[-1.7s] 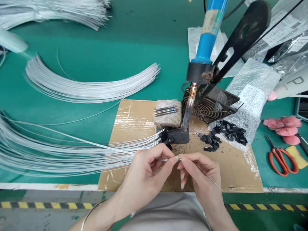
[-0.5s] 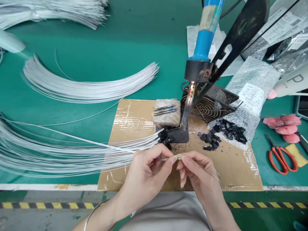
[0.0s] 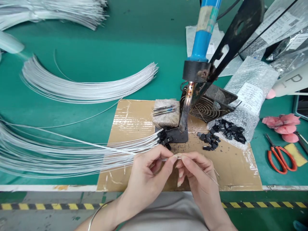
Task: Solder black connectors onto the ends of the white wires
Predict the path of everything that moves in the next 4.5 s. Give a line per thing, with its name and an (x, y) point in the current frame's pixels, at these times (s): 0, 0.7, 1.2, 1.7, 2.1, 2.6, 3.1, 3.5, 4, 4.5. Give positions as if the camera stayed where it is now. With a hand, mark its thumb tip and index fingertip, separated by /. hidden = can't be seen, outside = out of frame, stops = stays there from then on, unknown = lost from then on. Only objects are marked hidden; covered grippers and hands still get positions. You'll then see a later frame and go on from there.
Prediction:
thin solder wire: (207, 175) (215, 170) (211, 175) (207, 174) (208, 170) (207, 170) (220, 174) (220, 174) (213, 169) (211, 170)
small black connector: (205, 148) (205, 148) (205, 148) (205, 148) (205, 148) (205, 148) (202, 149) (200, 150) (183, 153) (180, 155)
left hand: (144, 153)/(144, 165) (145, 158)/(143, 171) (145, 156)/(145, 167) (143, 154)/(147, 162) (142, 156)/(146, 165) (142, 154)/(146, 162) (142, 151)/(144, 157) (142, 152)/(145, 158) (142, 152)/(145, 157) (143, 152)/(146, 159)
right hand: (154, 156)/(150, 158) (159, 151)/(156, 156) (159, 154)/(151, 154) (152, 155)/(149, 156) (153, 157)/(151, 162) (155, 154)/(152, 156) (171, 148)/(169, 145) (172, 148)/(172, 150) (156, 148)/(155, 147) (153, 150)/(150, 148)

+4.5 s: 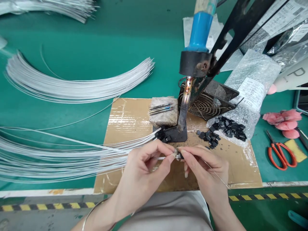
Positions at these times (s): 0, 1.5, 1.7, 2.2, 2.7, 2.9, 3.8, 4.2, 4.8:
pair of white wires: (88, 144) (90, 132) (90, 132) stops
thin solder wire: (213, 171) (202, 158) (202, 158) (203, 157) (203, 158) (203, 158) (201, 160) stops
small black connector: (180, 156) (178, 133) stops
left hand: (142, 153)/(145, 160) (143, 133)/(145, 138) stops
right hand: (153, 150)/(149, 148) (160, 142)/(165, 151) (160, 141)/(165, 151) (159, 141)/(165, 150) (160, 142)/(164, 152) (159, 142)/(164, 151) (159, 142)/(161, 151) stops

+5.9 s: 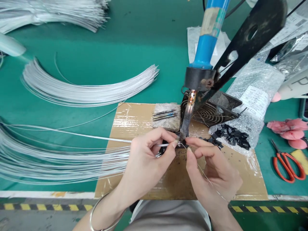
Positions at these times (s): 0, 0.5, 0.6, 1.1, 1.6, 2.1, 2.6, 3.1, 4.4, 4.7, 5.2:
pair of white wires: (91, 137) (92, 137) (92, 137) (91, 136) (91, 135) (91, 135) (91, 135) (92, 134) (92, 135) (92, 140) (84, 147)
thin solder wire: (204, 173) (203, 172) (203, 173) (203, 173) (203, 173) (203, 174) (202, 174) (202, 174) (203, 174) (221, 172) (246, 174)
small black connector: (183, 144) (183, 144) (183, 144) (184, 144) (183, 144) (183, 144) (183, 144) (183, 144) (183, 144) (181, 150) (171, 153)
left hand: (145, 142)/(148, 147) (146, 140)/(148, 147) (146, 141)/(148, 147) (145, 142)/(148, 147) (145, 141)/(147, 147) (146, 142)/(148, 148) (145, 142)/(147, 148) (146, 142)/(147, 149) (145, 142)/(147, 147) (141, 147)/(143, 153) (129, 154)/(130, 160)
right hand: (159, 151)/(161, 158) (159, 149)/(161, 157) (160, 149)/(162, 157) (159, 150)/(161, 158) (159, 150)/(160, 159) (158, 149)/(159, 156) (157, 149)/(159, 156) (156, 150)/(158, 156) (158, 149)/(159, 157) (179, 145)/(172, 148) (245, 154)/(198, 145)

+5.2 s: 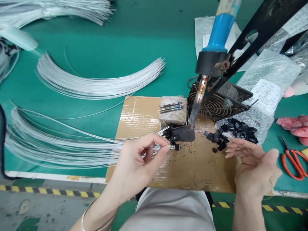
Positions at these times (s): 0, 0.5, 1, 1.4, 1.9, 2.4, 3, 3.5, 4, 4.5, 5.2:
pair of white wires: hidden hidden (110, 91) (107, 92) (78, 113) (103, 141) (103, 140) (112, 133) (117, 133) (103, 139) (101, 139)
thin solder wire: (255, 168) (263, 176) (259, 170) (258, 169) (252, 174) (220, 177) (214, 171) (204, 167) (209, 170) (220, 173) (222, 174)
left hand: (135, 144)/(136, 150) (117, 127)/(119, 127) (110, 83)/(110, 88) (101, 74)/(102, 79) (104, 142)/(98, 153) (125, 150)/(121, 160) (131, 154)/(124, 161) (137, 160)/(140, 159) (156, 161)/(154, 170) (154, 151)/(152, 160) (153, 154)/(153, 164)
right hand: (255, 148)/(204, 140) (239, 143)/(207, 143) (229, 138)/(203, 141) (224, 139)/(202, 141) (211, 147)/(194, 148) (158, 160)/(158, 170) (158, 163)/(160, 172) (159, 163)/(163, 179) (166, 157)/(165, 170) (165, 154)/(157, 154) (164, 157)/(159, 157)

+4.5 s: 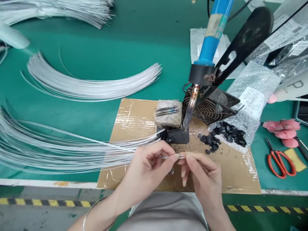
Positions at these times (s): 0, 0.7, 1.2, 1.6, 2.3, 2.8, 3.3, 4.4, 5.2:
thin solder wire: (207, 171) (209, 173) (209, 172) (208, 170) (210, 170) (214, 177) (212, 175) (207, 172) (208, 172)
left hand: (148, 153)/(147, 162) (147, 156)/(147, 165) (147, 155)/(146, 165) (148, 155)/(147, 166) (148, 157)/(147, 169) (148, 157)/(145, 169) (148, 157)/(145, 169) (148, 153)/(148, 163) (147, 151)/(149, 160)

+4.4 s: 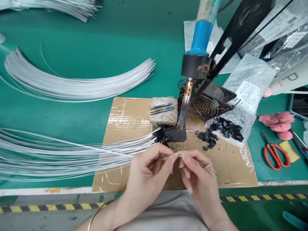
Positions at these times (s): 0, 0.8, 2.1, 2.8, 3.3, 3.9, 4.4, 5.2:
thin solder wire: (205, 168) (206, 169) (211, 167) (206, 170) (230, 182) (237, 180) (222, 169) (210, 169)
small black connector: (205, 148) (205, 148) (205, 148) (205, 148) hidden hidden (194, 153) (180, 154)
left hand: (145, 152)/(145, 162) (144, 150)/(146, 159) (143, 156)/(144, 166) (142, 151)/(145, 160) (141, 151)/(146, 156) (142, 152)/(147, 157) (140, 150)/(142, 156) (145, 152)/(148, 158)
right hand: (154, 153)/(151, 156) (157, 151)/(150, 151) (155, 157)/(152, 162) (154, 153)/(150, 154) (176, 146)/(175, 151) (176, 150)/(178, 153) (167, 148)/(164, 146) (154, 150)/(151, 148)

